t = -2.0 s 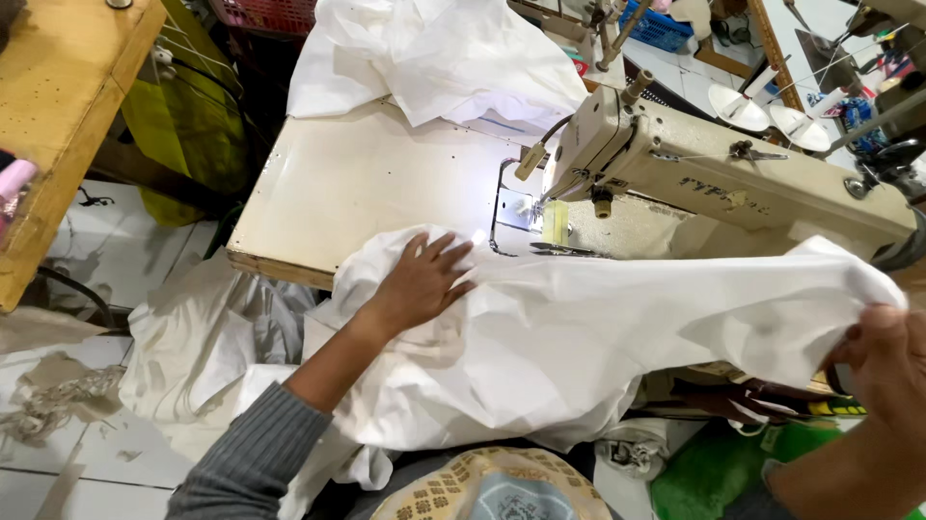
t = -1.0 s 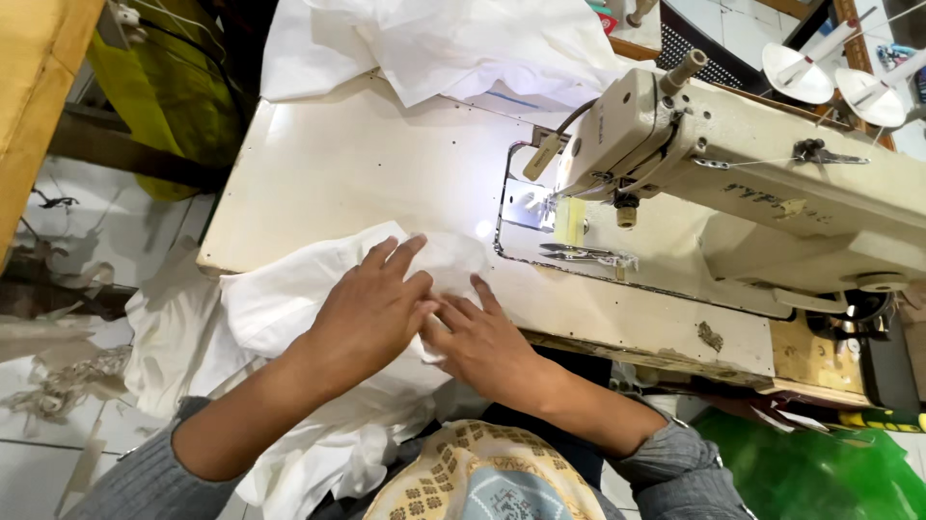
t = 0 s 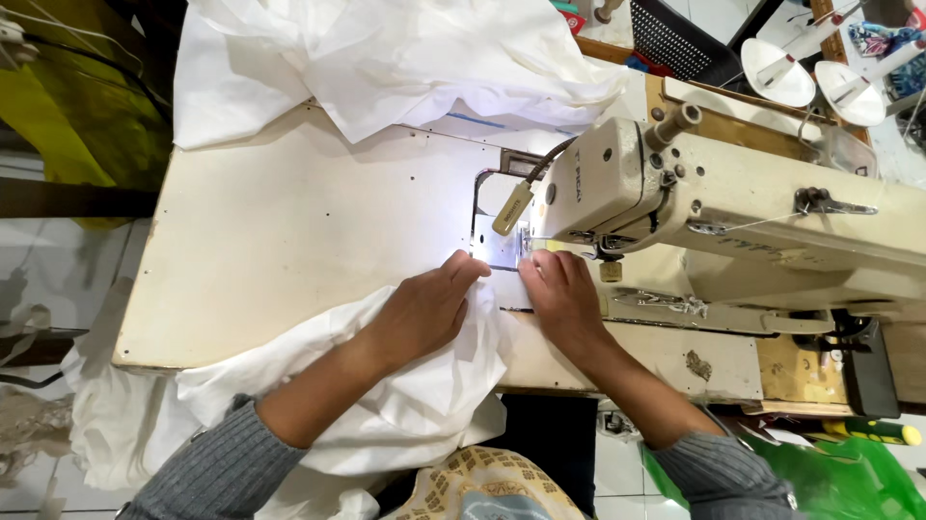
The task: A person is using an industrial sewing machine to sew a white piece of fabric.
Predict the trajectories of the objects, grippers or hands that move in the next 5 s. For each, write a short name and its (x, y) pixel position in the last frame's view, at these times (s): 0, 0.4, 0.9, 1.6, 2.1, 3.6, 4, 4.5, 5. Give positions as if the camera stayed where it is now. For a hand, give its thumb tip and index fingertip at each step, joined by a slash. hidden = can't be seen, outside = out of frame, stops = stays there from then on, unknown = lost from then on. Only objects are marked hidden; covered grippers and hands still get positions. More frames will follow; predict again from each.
white fabric garment: (383, 397) (381, 397) (377, 402) (373, 404) (364, 423) (399, 429) (395, 439) (402, 441) (404, 444)
metal thread snips: (658, 300) (658, 300) (658, 300) (658, 300) (658, 300) (640, 298) (626, 279) (571, 366) (542, 372)
left hand: (463, 295)/(484, 277) (465, 306)/(485, 289) (455, 315)/(477, 296) (475, 321)/(479, 316) (452, 354)/(451, 298) (500, 360)/(512, 366) (502, 355)/(523, 348) (500, 369)/(530, 351) (509, 383)/(539, 365)
right hand: (529, 270)/(524, 261) (493, 292)/(490, 277) (509, 292)/(503, 282) (451, 268)/(418, 234) (500, 454)/(473, 452) (655, 307)/(646, 286) (641, 302)/(630, 282) (579, 381)/(560, 366) (531, 372)/(518, 370)

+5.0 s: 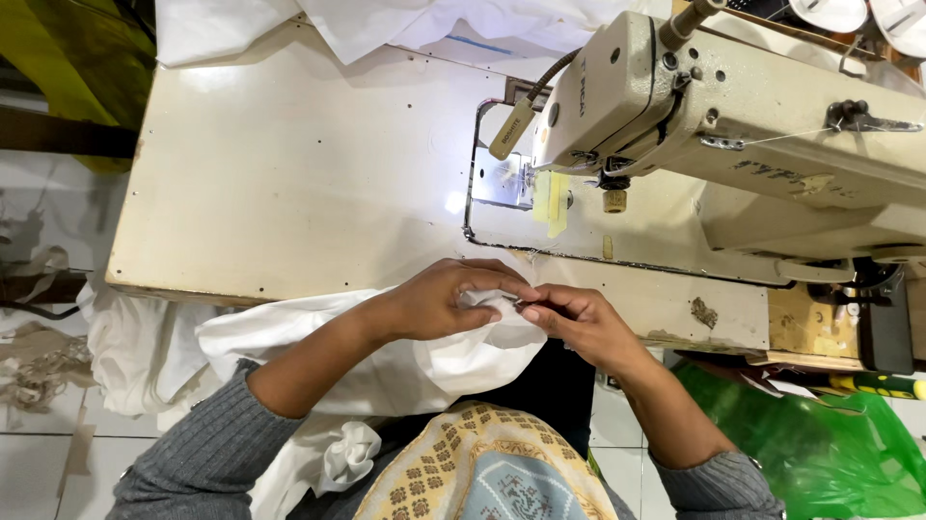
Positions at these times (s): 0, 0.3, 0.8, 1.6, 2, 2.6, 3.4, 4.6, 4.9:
white fabric garment: (391, 368) (383, 367) (391, 366) (389, 366) (394, 369) (387, 388) (386, 381) (416, 321) (420, 314)
metal thread snips: (535, 305) (664, 249) (675, 245) stops
left hand: (499, 313)/(531, 296) (493, 309)/(525, 256) (432, 241)/(445, 187) (488, 315)/(519, 268) (479, 299)/(515, 259) (498, 319)/(492, 303) (482, 302)/(483, 309) (494, 247)/(499, 224) (496, 265)/(497, 230)
right hand: (524, 306)/(511, 304) (649, 244)/(664, 233) (516, 314)/(510, 317) (531, 305)/(525, 310) (529, 301)/(520, 302) (514, 302)/(510, 286) (527, 299)/(535, 291) (570, 244)/(567, 234) (514, 296)/(508, 284)

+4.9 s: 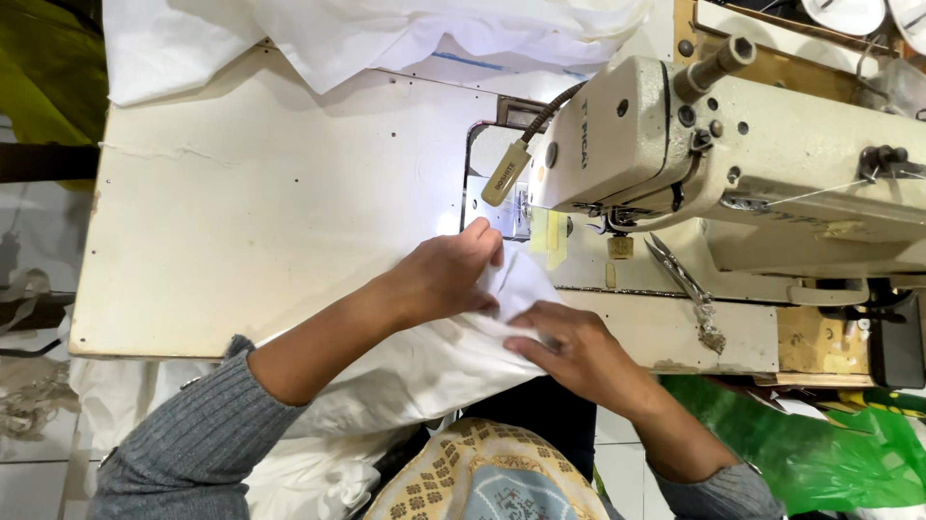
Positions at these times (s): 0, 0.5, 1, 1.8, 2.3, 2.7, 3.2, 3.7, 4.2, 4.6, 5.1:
white fabric garment: (412, 364) (429, 386) (401, 381) (394, 381) (394, 386) (393, 393) (392, 401) (386, 411) (387, 415) (393, 418) (395, 418)
left hand: (491, 304)/(492, 267) (490, 308)/(499, 271) (463, 294)/(472, 273) (456, 290)/(476, 299) (463, 301)/(483, 304) (483, 299)/(481, 301) (449, 321)/(466, 321) (465, 341)/(473, 324) (450, 316)/(468, 322) (451, 318)/(479, 308) (468, 334)/(474, 331)
right hand: (512, 344)/(505, 331) (512, 301)/(526, 257) (484, 308)/(496, 294) (527, 314)/(515, 289) (534, 326)/(513, 307) (485, 393)/(484, 385) (505, 339)/(490, 321) (487, 349)/(483, 319) (482, 341)/(479, 339) (501, 335)/(493, 332) (490, 335)/(488, 334)

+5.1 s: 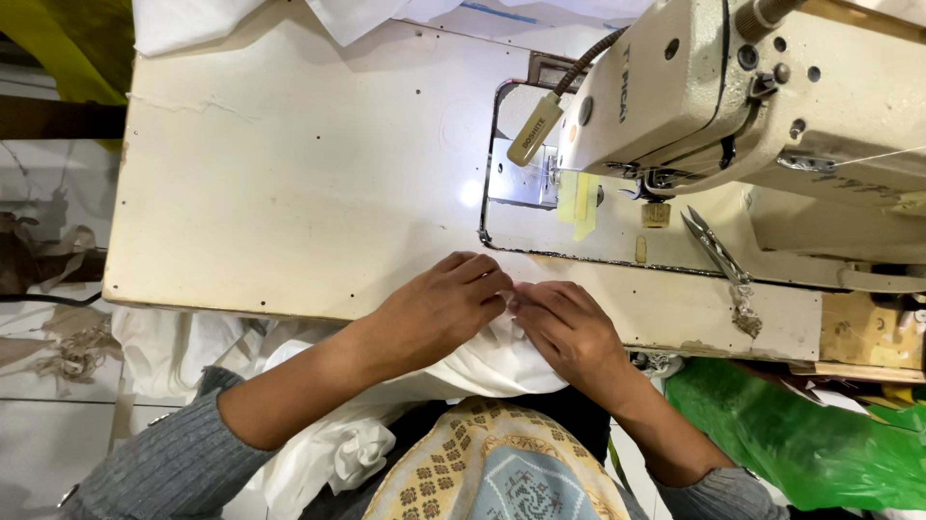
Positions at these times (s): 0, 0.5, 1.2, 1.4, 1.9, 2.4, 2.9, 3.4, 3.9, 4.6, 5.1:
white fabric garment: (408, 386) (403, 381) (401, 386) (400, 383) (399, 382) (398, 385) (397, 385) (394, 393) (360, 390) (419, 271) (400, 264)
left hand: (486, 307)/(492, 304) (491, 300)/(493, 297) (499, 322)/(497, 315) (495, 314)/(496, 308) (496, 314)/(496, 306) (493, 323)/(495, 317) (481, 321)/(495, 317) (475, 329)/(491, 317) (510, 347)/(502, 295) (518, 191)/(543, 171) (510, 211)/(533, 203)
right hand: (508, 309)/(506, 308) (516, 302)/(516, 308) (521, 315)/(511, 317) (510, 316)/(509, 315) (506, 317)/(509, 317) (510, 322)/(508, 318) (510, 326)/(506, 317) (508, 336)/(502, 324) (519, 331)/(507, 308) (523, 223)/(549, 191) (517, 238)/(555, 203)

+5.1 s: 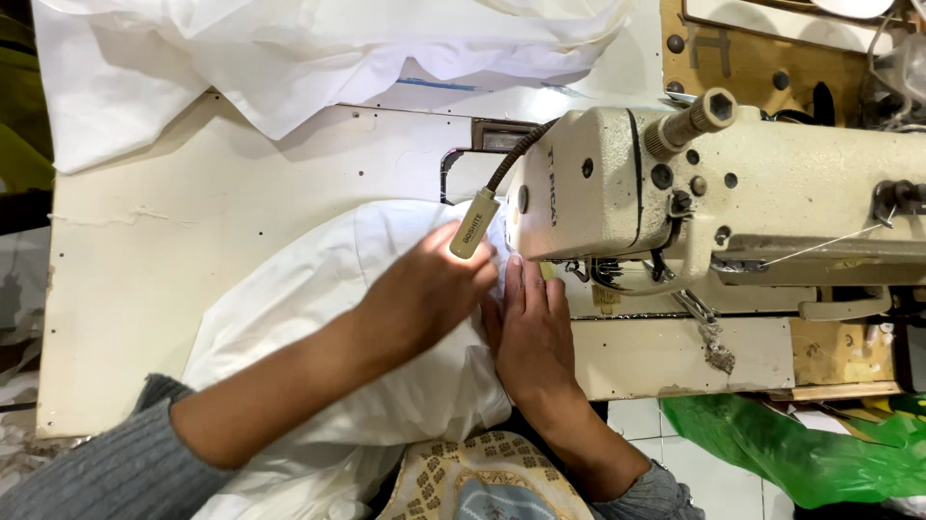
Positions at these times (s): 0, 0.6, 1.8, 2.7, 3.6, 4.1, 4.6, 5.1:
white fabric garment: (362, 347) (351, 351) (372, 374) (370, 375) (346, 382) (370, 365) (377, 341) (376, 333)
left hand: (468, 280)/(491, 270) (453, 325)/(476, 308) (479, 267)/(499, 271) (490, 267)/(497, 267) (481, 321)/(498, 286) (503, 302)/(485, 273) (492, 299)/(505, 274) (492, 290)/(509, 276)
right hand: (481, 300)/(515, 261) (495, 329)/(503, 298) (498, 293)/(507, 293) (508, 292)/(506, 289) (515, 315)/(510, 299) (500, 327)/(504, 272) (498, 331)/(522, 280) (522, 310)/(529, 278)

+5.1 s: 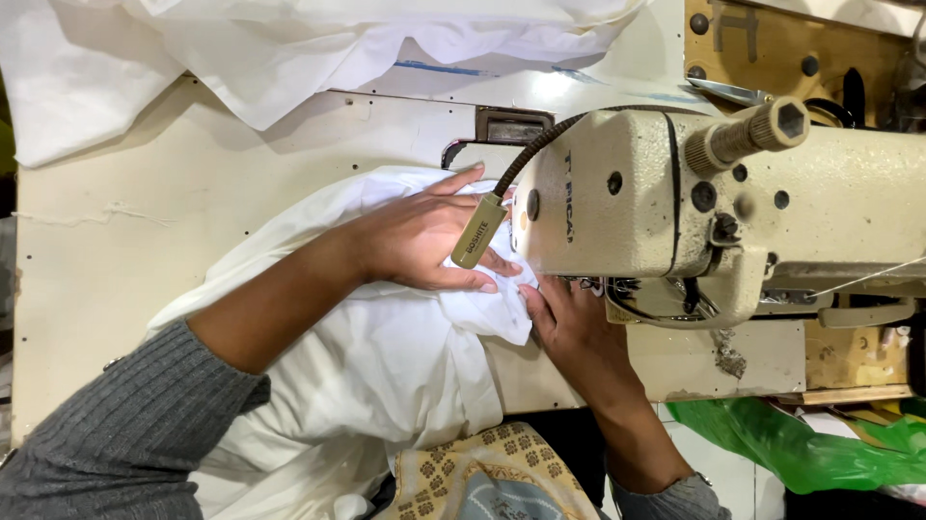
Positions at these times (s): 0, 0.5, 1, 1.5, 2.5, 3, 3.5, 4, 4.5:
white fabric garment: (373, 332) (372, 333) (369, 339) (366, 340) (375, 335) (375, 335) (362, 357) (354, 398) (359, 435)
left hand: (495, 289)/(513, 273) (491, 292)/(513, 273) (490, 293)/(514, 275) (492, 295)/(516, 276) (492, 291)/(517, 271) (490, 290)/(516, 269) (466, 342)/(478, 291) (488, 329)/(511, 299) (497, 386)/(502, 358)
right hand: (526, 307)/(534, 274) (526, 294)/(536, 274) (532, 268)/(530, 245) (549, 275)/(555, 246) (528, 272)/(526, 256) (527, 276)/(521, 259) (574, 287)/(562, 269) (527, 350)/(526, 339) (529, 362)/(533, 343)

